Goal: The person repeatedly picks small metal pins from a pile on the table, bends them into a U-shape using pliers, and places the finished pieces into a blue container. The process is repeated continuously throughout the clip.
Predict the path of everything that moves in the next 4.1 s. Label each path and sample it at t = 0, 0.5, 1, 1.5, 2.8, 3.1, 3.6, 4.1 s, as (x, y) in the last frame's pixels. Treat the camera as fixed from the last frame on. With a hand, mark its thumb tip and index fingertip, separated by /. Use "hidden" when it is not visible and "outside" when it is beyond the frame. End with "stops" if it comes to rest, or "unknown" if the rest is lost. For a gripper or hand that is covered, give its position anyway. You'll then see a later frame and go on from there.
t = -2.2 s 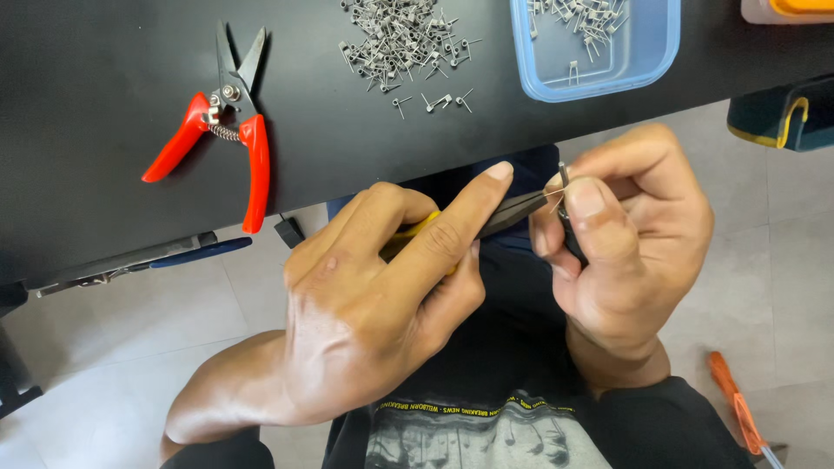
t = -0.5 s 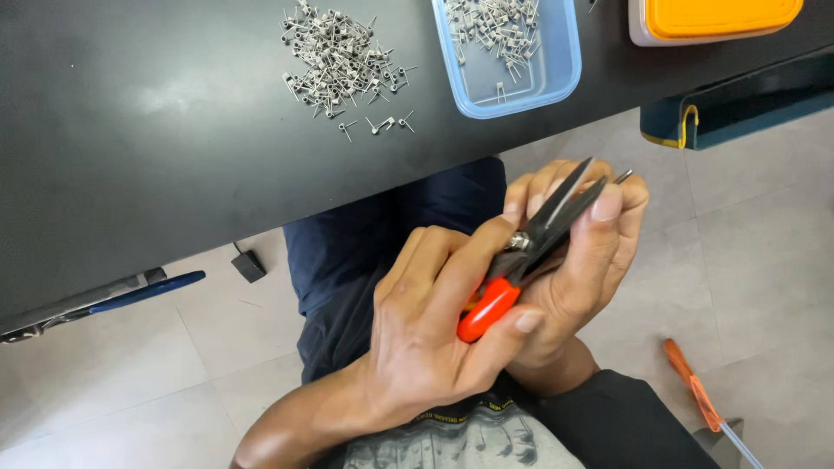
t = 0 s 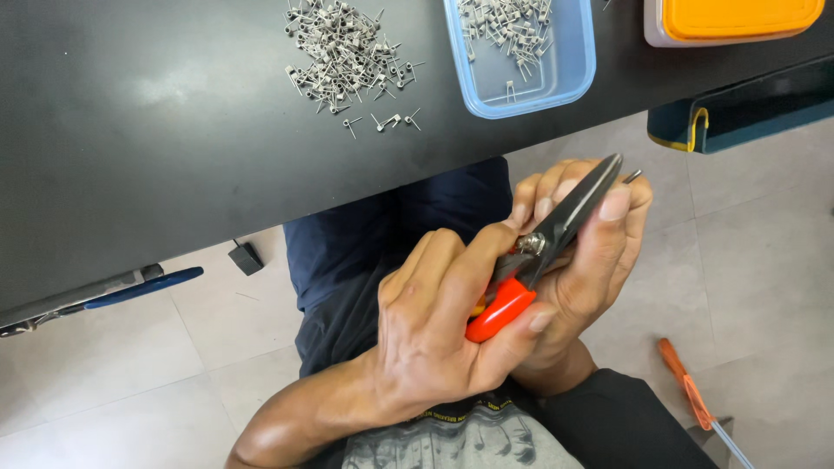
red-handled snips: (528, 263) (153, 166) (63, 160) stops
yellow-handled pliers: (480, 307) (150, 219) (333, 173) (334, 274) (382, 244) (395, 243) (394, 272) (371, 270)
black-handled metal rod tool: (586, 224) (557, 207) (463, 213) (470, 265) (550, 220) (534, 233) (504, 251) (501, 235)
small metal spring pin: (349, 124) (349, 124) (386, 180) (430, 247) (501, 166) (481, 186) (481, 214) (486, 195)
left hand: (544, 314)/(507, 231) (201, 182)/(130, 150) (318, 168)/(340, 149) (415, 251)/(406, 245) (397, 234)/(413, 176) (415, 236)/(433, 176) (408, 251)/(429, 204) (380, 256)/(399, 209)
right hand: (621, 199)/(583, 211) (574, 164)/(590, 113) (442, 189)/(423, 160) (456, 243)/(414, 230) (508, 178)/(519, 170) (493, 197)/(505, 180) (500, 221)/(495, 216) (511, 213)/(498, 193)

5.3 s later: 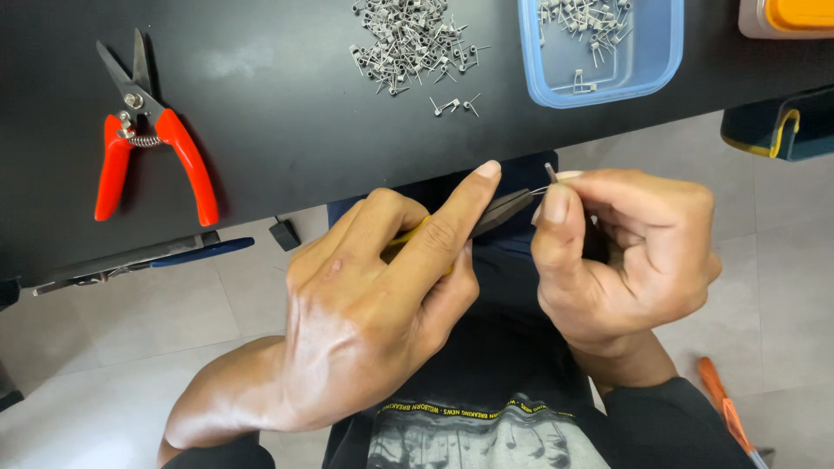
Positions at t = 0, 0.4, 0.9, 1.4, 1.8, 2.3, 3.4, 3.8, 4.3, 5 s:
yellow-handled pliers: (443, 231) (411, 197) (403, 152) (427, 206) (441, 230) (444, 247) (463, 249) (456, 225) (450, 217) (420, 157)
black-handled metal rod tool: (581, 224) (597, 188) (525, 199) (559, 201) (564, 216) (564, 237) (577, 228) (580, 222) (604, 198) (520, 210)
small metal spring pin: (547, 188) (585, 152) (467, 135) hidden hidden hidden hidden hidden hidden hidden
small metal spring pin: (437, 111) (437, 111) (463, 138) (507, 160) (516, 169) (541, 201) (563, 198) (561, 186) (582, 165) hidden
small metal spring pin: (452, 104) (452, 104) (452, 104) (452, 104) (452, 104) (452, 104) (452, 104) (452, 104) (452, 104) (479, 151)
left hand: (449, 218)/(486, 172) (421, 175)/(441, 129) (449, 139)/(446, 143) (461, 198)/(457, 137) (452, 220)/(470, 165) (460, 230)/(489, 185) (471, 232)/(513, 195) (452, 210)/(503, 170) (448, 197)/(488, 150) (468, 145)/(459, 144)
right hand: (561, 192)/(581, 182) (611, 148)/(610, 164) (505, 170)/(493, 161) (517, 165)/(520, 151) (527, 180)/(540, 164) (555, 198)/(550, 205) (580, 184)/(558, 203) (582, 183)/(588, 180) (612, 160)/(613, 172) (503, 173)/(490, 160)

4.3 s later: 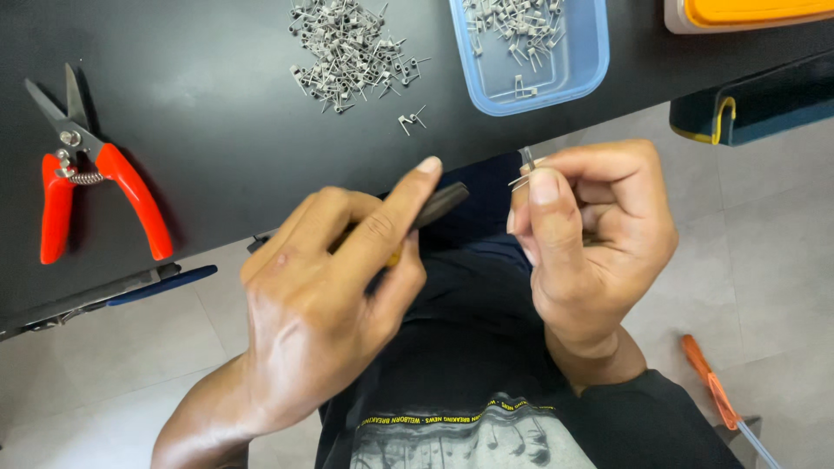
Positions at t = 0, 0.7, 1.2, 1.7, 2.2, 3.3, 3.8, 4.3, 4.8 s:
yellow-handled pliers: (397, 237) (364, 179) (392, 225) (403, 262) (400, 262) (422, 248) (416, 261) (413, 251) (395, 151)
black-handled metal rod tool: (542, 208) (473, 221) (516, 217) (528, 235) (513, 246) (522, 242) (533, 242) (551, 232) (577, 167)
small metal spring pin: (403, 121) (424, 168) (463, 176) (479, 195) (485, 209) (512, 205) (517, 212) (515, 198) hidden
small metal spring pin: (414, 117) (414, 117) (414, 117) (414, 117) (414, 117) (414, 117) (414, 117) (414, 117) (433, 149)
left hand: (397, 217)/(426, 170) (411, 163)/(402, 163) (410, 216)/(421, 158) (420, 250)/(432, 198) (425, 251)/(445, 200) (433, 233)/(468, 190) (420, 245)/(454, 212) (417, 232)/(453, 189) (397, 147)/(408, 113)
right hand: (544, 172)/(550, 182) (452, 187)/(440, 174) (470, 179)/(479, 164) (493, 202)/(505, 185) (509, 211)/(503, 210) (537, 213)/(534, 205) (528, 197)/(511, 217) (529, 195)/(547, 193) (571, 127)/(576, 68)

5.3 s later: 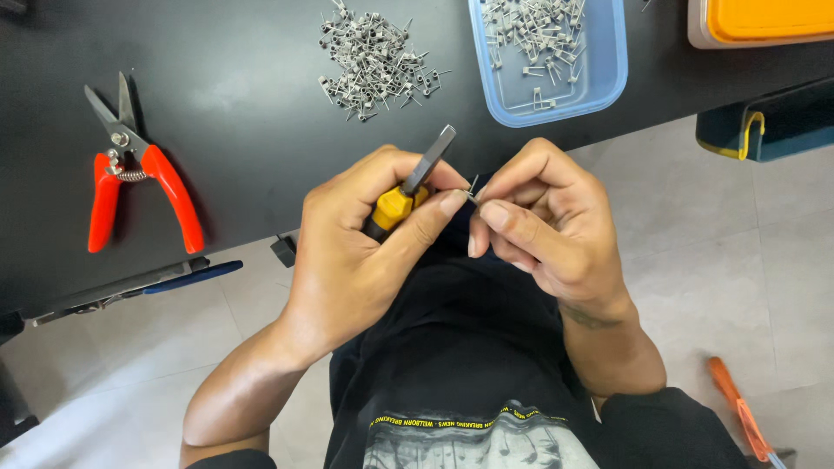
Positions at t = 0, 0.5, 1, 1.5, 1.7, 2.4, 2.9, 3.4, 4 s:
yellow-handled pliers: (399, 199) (431, 230) (445, 261) (435, 262) (423, 261) (447, 249) (441, 249) (426, 244) (351, 171)
black-handled metal rod tool: (511, 234) (557, 227) (564, 245) (537, 252) (554, 236) (549, 250) (555, 246) (568, 235) (545, 180)
small metal spring pin: (472, 191) (500, 183) (516, 207) (515, 214) (542, 199) (533, 213) (540, 214) (545, 205) hidden
left hand: (459, 195)/(456, 198) (446, 230)/(463, 170) (452, 250)/(471, 196) (450, 247)/(469, 198) (432, 247)/(457, 198) (465, 238)/(496, 198) (449, 230)/(486, 193) (432, 225)/(470, 182) (347, 178)/(365, 131)
right hand: (491, 206)/(494, 201) (510, 185)/(520, 174) (531, 208)/(544, 196) (536, 220)/(533, 211) (571, 213)/(560, 196) (559, 219)/(563, 216) (560, 204)/(552, 211) (571, 198)/(581, 201) (541, 147)/(537, 112)

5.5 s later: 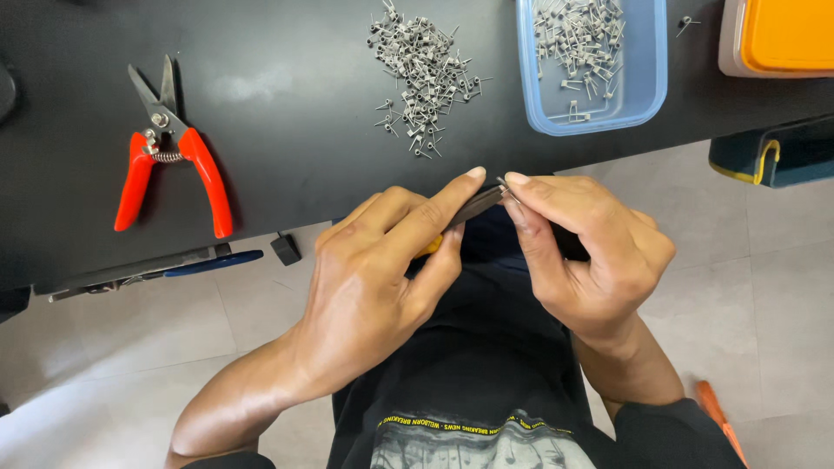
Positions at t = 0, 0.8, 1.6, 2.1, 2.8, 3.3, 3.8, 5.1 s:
yellow-handled pliers: (437, 234) (448, 263) (461, 252) (459, 250) (422, 227) (376, 144) (396, 193) (448, 257)
black-handled metal rod tool: (558, 234) (560, 258) (561, 252) (570, 247) (600, 214) (535, 198) (481, 216) (562, 240)
small metal spring pin: (504, 190) (534, 225) (548, 214) (559, 214) (587, 180) hidden hidden hidden
left hand: (452, 228)/(473, 176) (461, 246)/(492, 204) (476, 236)/(513, 196) (464, 231)/(507, 197) (434, 205)/(451, 161) (388, 134)/(379, 132) (400, 151)/(417, 144) (456, 241)/(472, 191)
right hand: (519, 198)/(521, 185) (552, 222)/(544, 225) (567, 222)/(569, 216) (577, 205)/(566, 214) (606, 179)/(607, 193) (519, 169)/(503, 143) (466, 170)/(437, 133) (535, 205)/(547, 191)

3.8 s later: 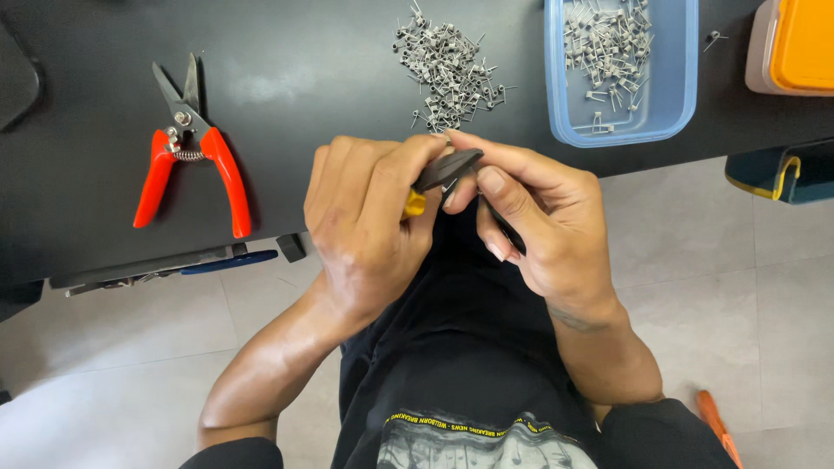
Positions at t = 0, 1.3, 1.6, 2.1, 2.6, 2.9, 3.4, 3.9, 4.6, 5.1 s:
yellow-handled pliers: (417, 195) (467, 262) (467, 262) (471, 248) (480, 274) (472, 247) (469, 252) (436, 194) (440, 211) (453, 242)
black-handled metal rod tool: (500, 221) (583, 249) (583, 259) (571, 243) (590, 252) (581, 245) (603, 245) (594, 201) (534, 253) (539, 259)
small metal spring pin: hidden (542, 204) (562, 226) (560, 209) (575, 221) (573, 215) (585, 217) hidden hidden hidden
small metal spring pin: hidden (449, 182) (449, 182) (449, 182) (449, 182) (449, 182) (449, 182) (467, 188) (499, 200) (521, 198)
left hand: (423, 153)/(440, 147) (475, 246)/(495, 196) (484, 248)/(512, 203) (479, 234)/(516, 199) (493, 255)/(528, 214) (471, 225)/(520, 195) (462, 231)/(508, 197) (440, 185)/(437, 185) (492, 199)/(488, 192) (505, 219)/(510, 212)
right hand: (487, 174)/(459, 136) (557, 212)/(569, 199) (577, 223)/(572, 233) (588, 222)/(580, 209) (593, 214)/(581, 231) (589, 206)/(576, 215) (608, 213)/(610, 218) (595, 170)/(597, 117) (514, 214)/(501, 204) (520, 227)/(511, 202)

